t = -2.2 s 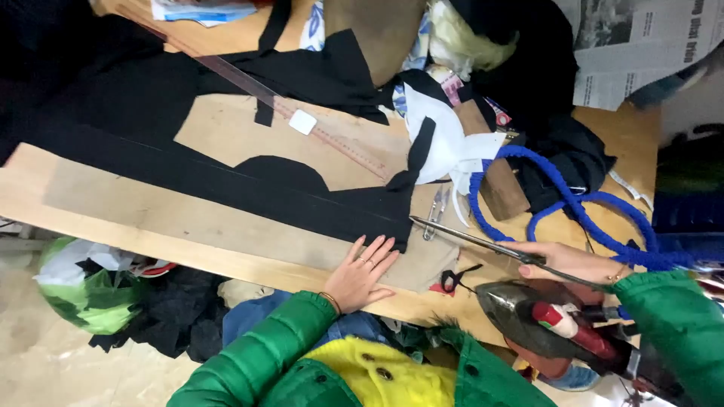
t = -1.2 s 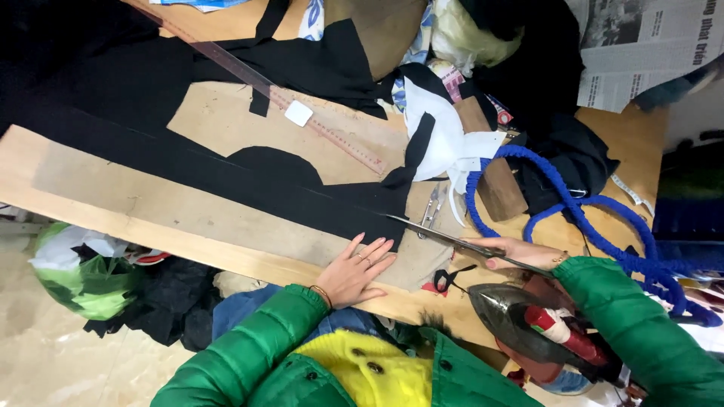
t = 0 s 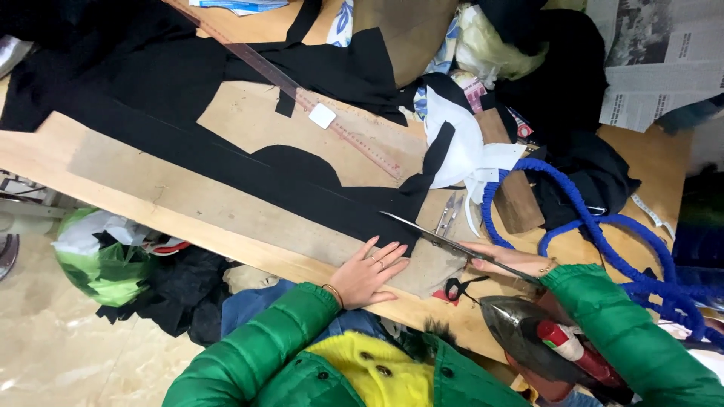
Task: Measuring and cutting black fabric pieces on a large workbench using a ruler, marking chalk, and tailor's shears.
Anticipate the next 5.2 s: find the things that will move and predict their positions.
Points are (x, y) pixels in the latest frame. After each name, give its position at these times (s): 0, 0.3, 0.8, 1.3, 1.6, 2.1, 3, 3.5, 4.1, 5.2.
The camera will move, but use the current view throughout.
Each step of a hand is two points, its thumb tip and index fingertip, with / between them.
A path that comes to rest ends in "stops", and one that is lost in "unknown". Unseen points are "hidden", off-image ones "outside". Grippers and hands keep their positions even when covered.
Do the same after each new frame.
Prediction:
large tailor's shears: (464, 249) (453, 244) (448, 243) (434, 235) (437, 235) (413, 227) (390, 215) (390, 218) (377, 210) (342, 195)
left hand: (398, 299)/(409, 261) (399, 300)/(409, 262) (399, 300)/(408, 262) (398, 300)/(407, 262) (398, 299)/(408, 262) (399, 298)/(408, 262) (395, 299)/(405, 262) (390, 299)/(405, 267) (362, 289)/(365, 265) (263, 238)/(246, 212)
right hand: (465, 259)/(452, 242) (461, 260)/(450, 242) (455, 254)/(447, 244) (440, 248)/(435, 244) (436, 244)/(437, 244) (415, 241)/(420, 240) (394, 229)/(396, 229) (392, 226)/(396, 237) (376, 221)/(383, 225) (336, 201)/(348, 208)

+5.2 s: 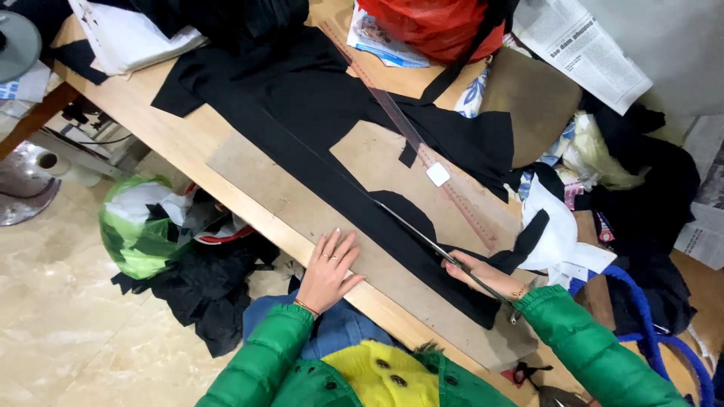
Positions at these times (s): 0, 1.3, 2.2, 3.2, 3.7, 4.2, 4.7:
large tailor's shears: (443, 253) (415, 234) (396, 219) (373, 202) (364, 190) (352, 183) (354, 183)
left hand: (369, 276)/(360, 247) (325, 237)/(314, 206) (299, 215)/(285, 183) (296, 213)/(281, 180) (295, 214)/(280, 179) (294, 214)/(281, 181) (287, 190)/(277, 161)
right hand: (442, 259)/(441, 264) (420, 244)/(417, 252) (395, 230)/(399, 236) (372, 209)/(377, 222) (364, 193)/(366, 210) (350, 188)/(356, 202) (357, 186)/(361, 205)

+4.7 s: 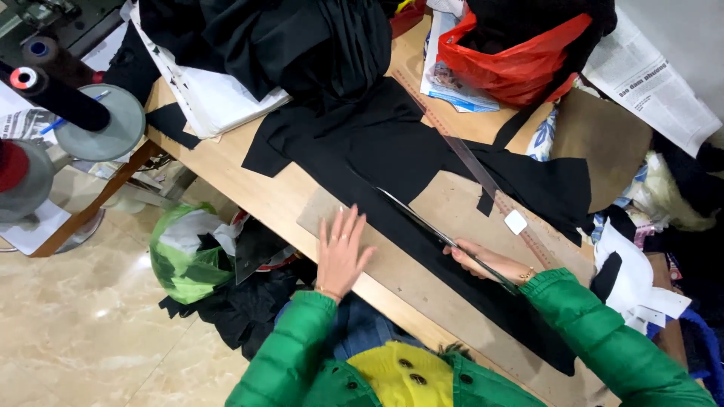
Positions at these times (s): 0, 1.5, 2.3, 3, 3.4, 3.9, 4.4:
large tailor's shears: (443, 237) (441, 236) (433, 230) (420, 223) (419, 220) (461, 223) (538, 225)
left hand: (377, 246)/(365, 216) (373, 204)/(358, 178) (368, 200)/(353, 177) (367, 199)/(350, 177) (368, 198)/(351, 177) (368, 198)/(350, 176) (363, 199)/(343, 179)
right hand: (451, 244)/(448, 257) (442, 242)/(444, 255) (432, 239)/(435, 247) (417, 227)/(420, 239) (414, 225)/(418, 234) (459, 254)/(472, 236) (524, 249)/(552, 235)

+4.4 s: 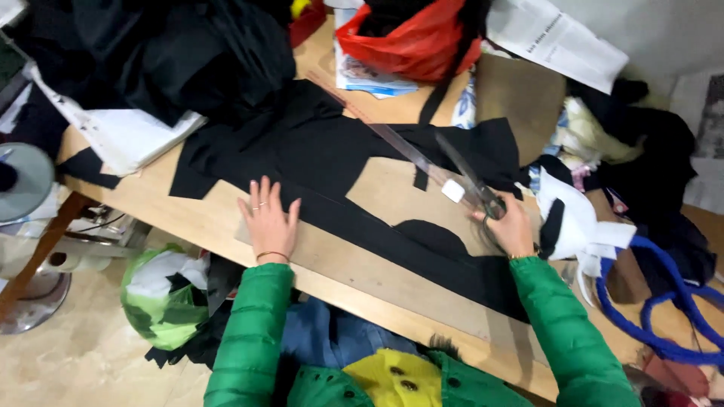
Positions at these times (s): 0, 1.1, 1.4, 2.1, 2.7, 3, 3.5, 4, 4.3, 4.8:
large tailor's shears: (477, 188) (506, 191) stops
black fabric piece with long strip: (330, 192) (337, 171) (312, 150) (323, 172) (299, 168) (297, 165) (297, 163) (302, 161) (313, 167) (320, 169)
left hand: (301, 200)/(278, 184) (418, 189)/(418, 186) (368, 140)/(362, 141) (329, 236)/(336, 230) (312, 205)/(309, 198) (271, 191)/(271, 186) (306, 206)/(309, 200) (398, 258)/(404, 247) (413, 284)/(414, 249) (417, 289)/(416, 252)
right hand: (469, 213)/(492, 194) (533, 310)/(550, 305) (520, 307)/(540, 307) (433, 238)/(443, 238) (363, 249)/(364, 239) (382, 248)/(383, 243) (367, 249)/(374, 232) (452, 258)/(465, 248) (491, 278)/(503, 267) (519, 294)/(531, 283)

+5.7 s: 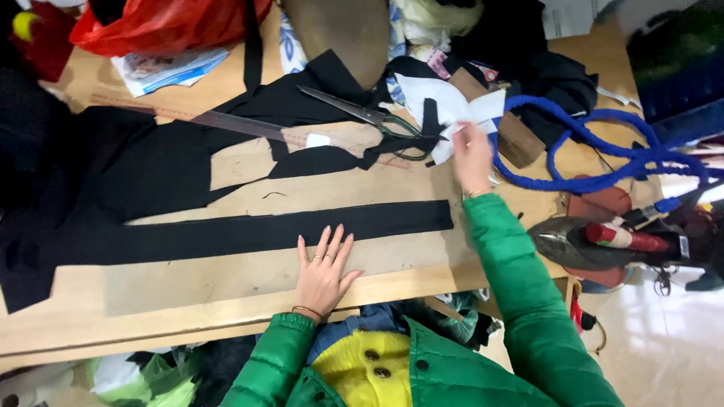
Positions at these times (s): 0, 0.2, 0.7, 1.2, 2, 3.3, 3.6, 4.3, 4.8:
long clear plastic ruler: (251, 127) (251, 127) (251, 127) (262, 129) (256, 119) (175, 125) (115, 120) (241, 365) outside
white square tailor's chalk: (318, 140) (318, 140) (318, 140) (315, 140) (321, 132) (300, 142) (269, 146) (264, 201) hidden
thin black fabric scrap: (441, 133) (439, 105) (439, 105) (439, 105) (439, 105) (439, 105) (439, 105) hidden hidden
left hand: (363, 271)/(354, 236) (362, 270)/(355, 235) (362, 269)/(354, 234) (353, 263)/(338, 238) (341, 278)/(328, 257) (239, 284)/(238, 274) (240, 311)/(236, 302) (225, 389)/(225, 391) outside
right hand: (458, 133)/(460, 123) (472, 164)/(473, 154) (433, 206)/(432, 191) (321, 144)/(322, 133) (319, 122)/(326, 126) (305, 131)/(311, 133) (272, 131)/(279, 135) (257, 188)/(258, 184) (254, 162)/(246, 138)

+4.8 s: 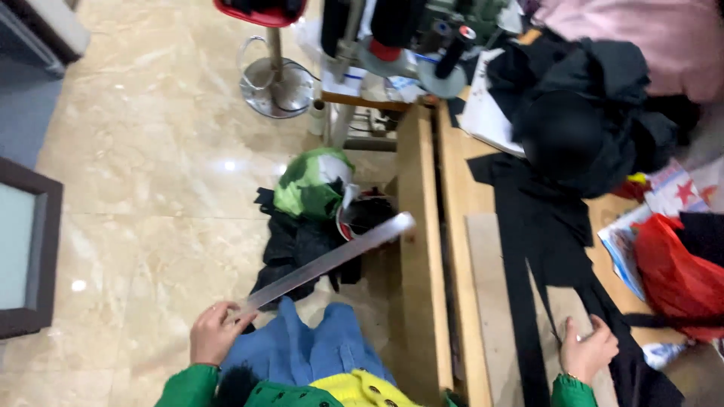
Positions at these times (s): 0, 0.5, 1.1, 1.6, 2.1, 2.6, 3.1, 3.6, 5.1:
long clear plastic ruler: (311, 271) (213, 197) (149, 121) outside outside outside outside outside outside
left hand: (255, 316)/(238, 311) (159, 277)/(144, 289) (112, 172)/(113, 170) (105, 87)/(100, 91) outside outside outside outside outside
right hand: (570, 319)/(594, 317) (222, 243)/(226, 225) (124, 127)/(122, 136) outside outside outside outside outside outside

